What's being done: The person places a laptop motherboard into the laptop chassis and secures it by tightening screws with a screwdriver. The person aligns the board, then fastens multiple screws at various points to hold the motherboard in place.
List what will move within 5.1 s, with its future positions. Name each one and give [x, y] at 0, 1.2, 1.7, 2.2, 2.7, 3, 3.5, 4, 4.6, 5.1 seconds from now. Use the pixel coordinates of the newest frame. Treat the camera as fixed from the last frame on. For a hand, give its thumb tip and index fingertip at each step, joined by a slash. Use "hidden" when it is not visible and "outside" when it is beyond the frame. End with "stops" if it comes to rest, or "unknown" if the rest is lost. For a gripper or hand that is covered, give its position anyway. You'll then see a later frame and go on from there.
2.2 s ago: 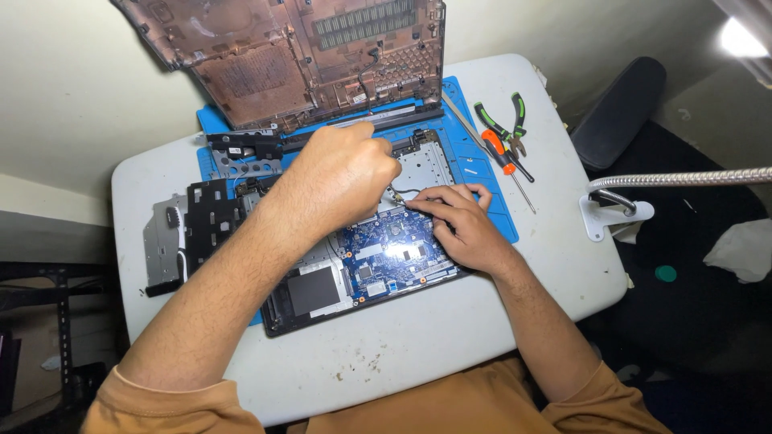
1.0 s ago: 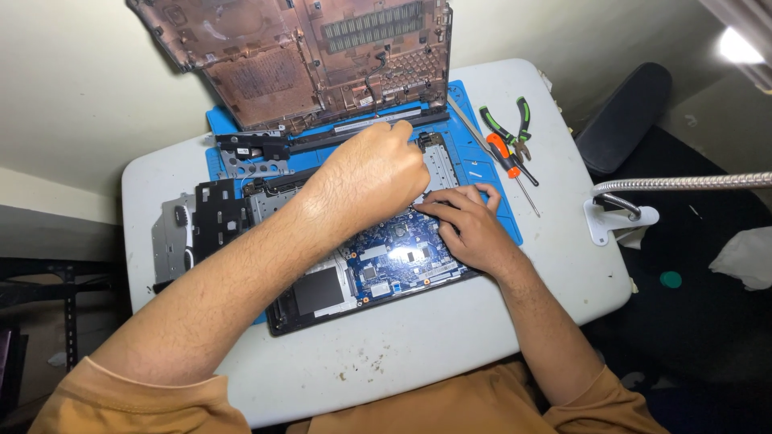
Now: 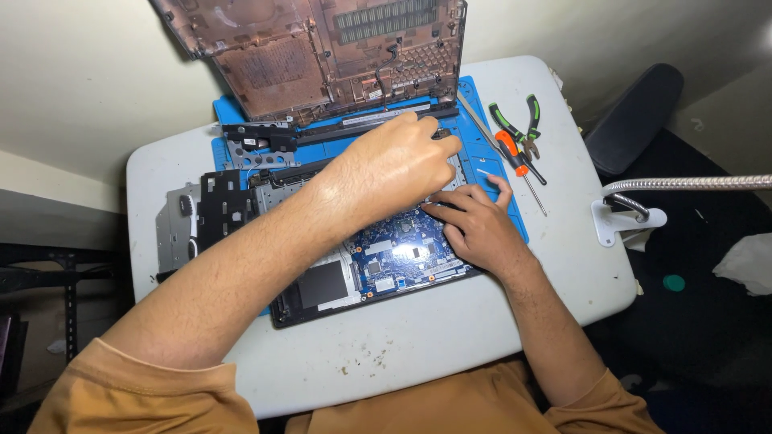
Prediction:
thin black-handled screwdriver: hidden hidden hidden hidden hidden hidden hidden [364, 203] [349, 259] [348, 265]
left hand: [435, 167]/[429, 172] [429, 159]/[418, 171] [427, 155]/[413, 170] [437, 159]/[419, 175] [425, 162]/[415, 173] [426, 164]/[416, 172] [408, 157]/[398, 171] [344, 210]/[330, 203] [301, 276]/[293, 301] [310, 278]/[290, 317]
right hand: [451, 217]/[427, 214] [459, 206]/[438, 196] [464, 194]/[454, 185] [463, 194]/[452, 187] [443, 196]/[440, 188] [435, 190]/[437, 191] [436, 180]/[438, 171] [489, 156]/[481, 178] [394, 259]/[398, 245] [385, 259]/[387, 244]

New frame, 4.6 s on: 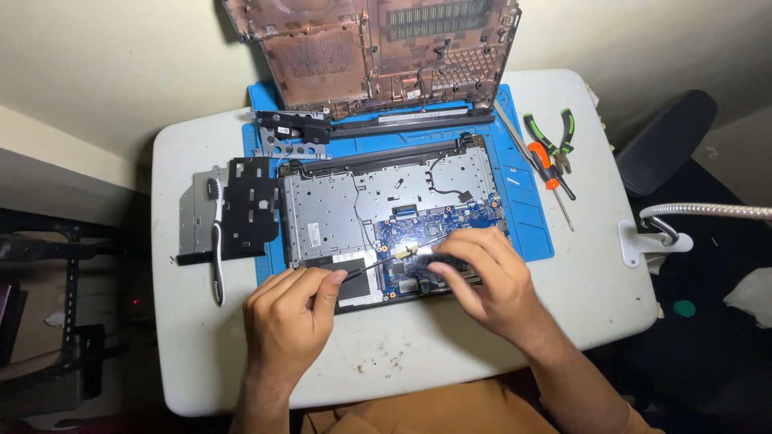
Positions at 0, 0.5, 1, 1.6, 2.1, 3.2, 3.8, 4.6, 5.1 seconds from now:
thin black-handled screwdriver: [386, 260] [385, 266] [387, 266] [390, 264] [393, 270] [401, 270] [401, 271] [407, 267] [410, 270]
left hand: [337, 273]/[326, 297] [344, 276]/[320, 314] [351, 277]/[328, 317] [355, 279]/[331, 317] [358, 277]/[331, 320] [368, 276]/[338, 315] [370, 272]/[352, 322] [359, 281]/[329, 319] [362, 282]/[334, 319]
right hand: [433, 265]/[439, 250] [425, 263]/[429, 249] [422, 264]/[431, 250] [436, 247]/[434, 245] [439, 247]/[435, 246] [458, 240]/[436, 248] [457, 245]/[437, 246] [484, 229]/[482, 233] [481, 234]/[477, 239]

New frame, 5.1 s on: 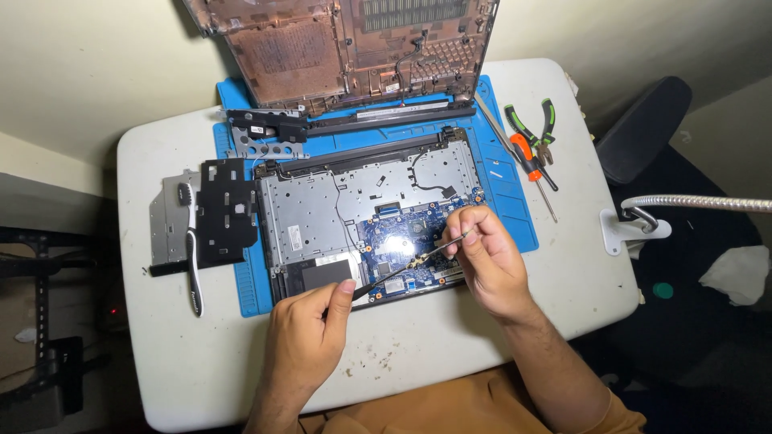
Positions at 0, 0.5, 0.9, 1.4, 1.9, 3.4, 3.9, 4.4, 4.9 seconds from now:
thin black-handled screwdriver: [396, 271] [395, 270] [387, 258] [405, 226] [462, 231] hidden hidden hidden hidden
left hand: [347, 286]/[319, 326] [344, 287]/[315, 327] [355, 281]/[341, 278] [369, 233]/[356, 228] [433, 198]/[424, 225] [490, 220]/[481, 218] [488, 213]/[475, 224] stops
right hand: [466, 232]/[462, 237] [463, 230]/[456, 236] [458, 225]/[453, 229] [491, 210]/[488, 201] [464, 235]/[459, 230] [472, 233]/[473, 227] [466, 244]/[475, 211] stops

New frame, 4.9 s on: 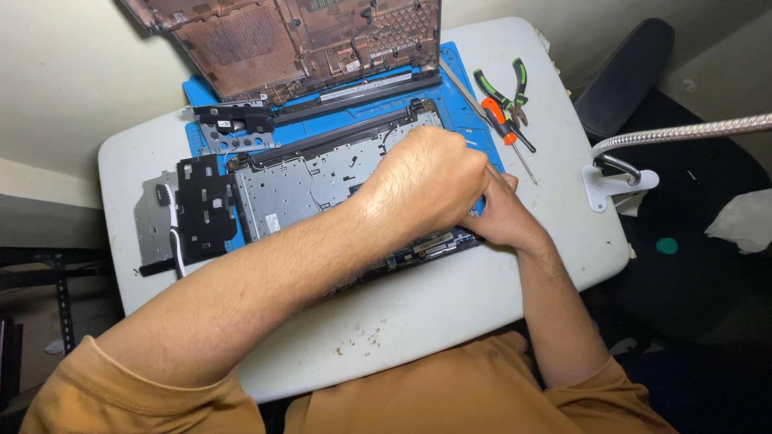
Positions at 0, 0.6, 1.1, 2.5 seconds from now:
left hand: [451, 177]/[443, 190] [456, 179]/[448, 191] [452, 179]/[444, 194] [458, 195]/[450, 216]
right hand: [445, 211]/[454, 175] [448, 209]/[455, 180] [460, 192]/[462, 174] [473, 189]/[470, 185]

